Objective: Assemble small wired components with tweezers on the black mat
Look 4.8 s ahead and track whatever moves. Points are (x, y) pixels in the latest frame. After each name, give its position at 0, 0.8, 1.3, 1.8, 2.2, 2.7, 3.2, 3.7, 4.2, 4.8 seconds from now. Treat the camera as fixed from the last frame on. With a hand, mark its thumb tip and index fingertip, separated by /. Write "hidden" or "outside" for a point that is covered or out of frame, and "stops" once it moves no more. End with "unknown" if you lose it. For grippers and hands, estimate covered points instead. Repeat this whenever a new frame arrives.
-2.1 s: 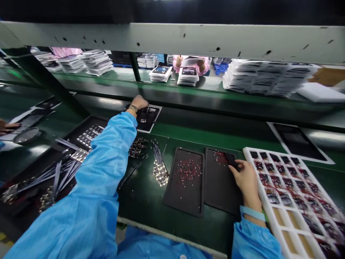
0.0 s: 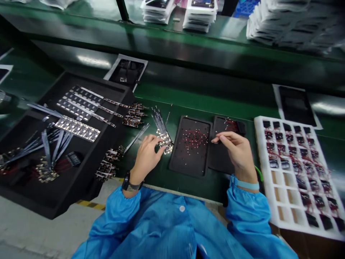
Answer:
small circuit board with silver ribbon cable: hidden (165, 136) (167, 136) (185, 138) (185, 140) (184, 141) (188, 144) (190, 146) (189, 147) (175, 127)
left hand: (164, 146)/(164, 142) (165, 146)/(168, 144) (166, 140)/(164, 140) (178, 147)/(178, 143) (180, 148)/(179, 145) (181, 150)/(179, 148) (184, 153)/(181, 150) (185, 155)/(182, 153) (184, 155)/(182, 153) (167, 139)/(166, 136)
right hand: (220, 137)/(217, 136) (195, 145)/(191, 146) (191, 147)/(190, 150) (184, 150)/(183, 153) (183, 152)/(182, 155) (184, 153)/(182, 157) (184, 156)/(183, 157) (185, 157)/(185, 160) (184, 158)/(185, 161) (188, 163)/(187, 162)

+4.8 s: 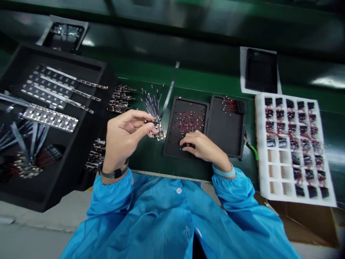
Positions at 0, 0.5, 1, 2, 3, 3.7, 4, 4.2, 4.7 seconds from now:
small circuit board with silver ribbon cable: (164, 108) (159, 111) (161, 108) (170, 119) (180, 127) (182, 126) (183, 126) (183, 127) (182, 129)
tiny component with red and black leads: hidden hidden hidden (184, 131) (184, 136) (181, 140) (181, 138) (181, 140) (181, 146)
left hand: (155, 124)/(153, 120) (151, 118)/(147, 112) (156, 111)/(152, 107) (161, 118)/(159, 107) (176, 128)/(174, 123) (177, 131)/(178, 127) (179, 134)/(180, 132) (180, 137)/(181, 137) (180, 143)/(182, 144)
right hand: (184, 147)/(182, 147) (183, 141)/(183, 145) (189, 142)/(185, 142) (192, 128)/(192, 128) (187, 131)/(188, 133) (184, 137)/(183, 139) (184, 138)/(184, 140) (183, 140)/(183, 142) (181, 147)/(182, 148)

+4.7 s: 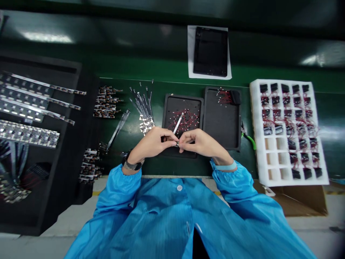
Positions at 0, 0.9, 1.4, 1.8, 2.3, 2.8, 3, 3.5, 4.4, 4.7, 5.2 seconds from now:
small circuit board with silver ribbon cable: (177, 128) (177, 132) (183, 124) (220, 30) (186, 48) stops
small circuit board with silver ribbon cable: hidden hidden hidden hidden hidden hidden hidden (150, 118) (175, 112) (180, 114) (186, 117)
small black speaker with red wires: hidden hidden hidden (239, 101) (237, 103) (237, 98) (238, 97) (232, 107) hidden hidden hidden
left hand: (177, 143)/(179, 143) (176, 148)/(177, 147) (182, 121)/(197, 114) (214, 32)/(221, 25) (173, 54)/(175, 53) (149, 111)/(149, 106) (149, 127)/(150, 123) (149, 126)/(151, 126) (171, 113)/(168, 105) (177, 119)/(174, 118) (184, 122)/(180, 123)
right hand: (178, 147)/(179, 148) (177, 151)/(177, 151) (229, 109)/(226, 108) (240, 108)/(242, 103) (234, 107)/(241, 101) (238, 102)/(239, 103) (240, 102)/(239, 101) (233, 104)/(230, 103) (193, 123)/(191, 123) (191, 123)/(190, 125) (189, 124)/(188, 127)

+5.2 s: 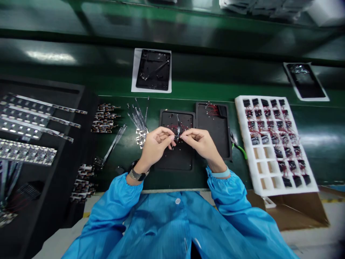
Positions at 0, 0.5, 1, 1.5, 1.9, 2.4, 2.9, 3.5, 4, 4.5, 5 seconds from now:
small circuit board with silver ribbon cable: (178, 131) (177, 131) (177, 131) (178, 133) (179, 134) (178, 134) (181, 138) (181, 138) (179, 134) (161, 122) (161, 124)
left hand: (176, 136)/(173, 136) (175, 135)/(172, 136) (175, 136)/(172, 136) (176, 138)/(173, 137) (177, 139)/(174, 138) (177, 140)/(174, 139) (178, 142)/(175, 141) (178, 142)/(175, 141) (172, 138)/(171, 135) (155, 130)/(151, 126) (155, 130)/(153, 122)
right hand: (182, 137)/(180, 139) (181, 137)/(180, 141) (179, 140)/(179, 143) (178, 143)/(178, 145) (179, 144)/(179, 146) (179, 143)/(178, 146) (178, 148)/(180, 149) (178, 149)/(180, 149) (181, 143)/(180, 140) (174, 146)/(172, 143) (173, 143)/(172, 145)

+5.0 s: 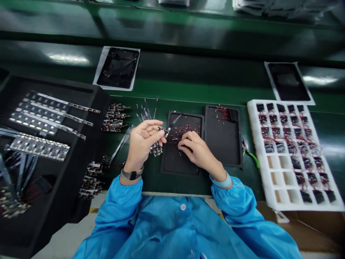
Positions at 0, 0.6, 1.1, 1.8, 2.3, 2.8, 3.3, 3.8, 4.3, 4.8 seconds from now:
small circuit board with silver ribbon cable: (170, 127) (168, 126) (169, 127) (171, 126) (171, 131) (172, 142) (179, 153) stops
tiny component with red and black leads: hidden hidden (181, 143) (182, 143) (183, 143) (186, 145) (182, 149) stops
left hand: (165, 132)/(162, 124) (162, 130)/(160, 124) (164, 131)/(159, 121) (167, 136)/(163, 124) (164, 135)/(161, 130) (166, 136)/(164, 127) (178, 146)/(179, 143) (180, 149)/(181, 147) stops
right hand: (181, 146)/(179, 148) (179, 151)/(177, 150) (184, 141)/(183, 143) (183, 144)/(183, 145) (186, 144)/(185, 146) (188, 148)/(188, 148) (183, 152)/(184, 154) stops

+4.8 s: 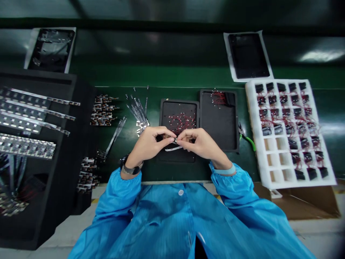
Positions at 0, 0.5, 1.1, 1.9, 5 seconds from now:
small circuit board with silver ribbon cable: (175, 145) (175, 145) (176, 145) (176, 144) (195, 64)
right hand: (176, 143)/(178, 145) (176, 142)/(177, 144) (176, 144)/(178, 145) (181, 144)/(181, 144) (198, 121)/(200, 121)

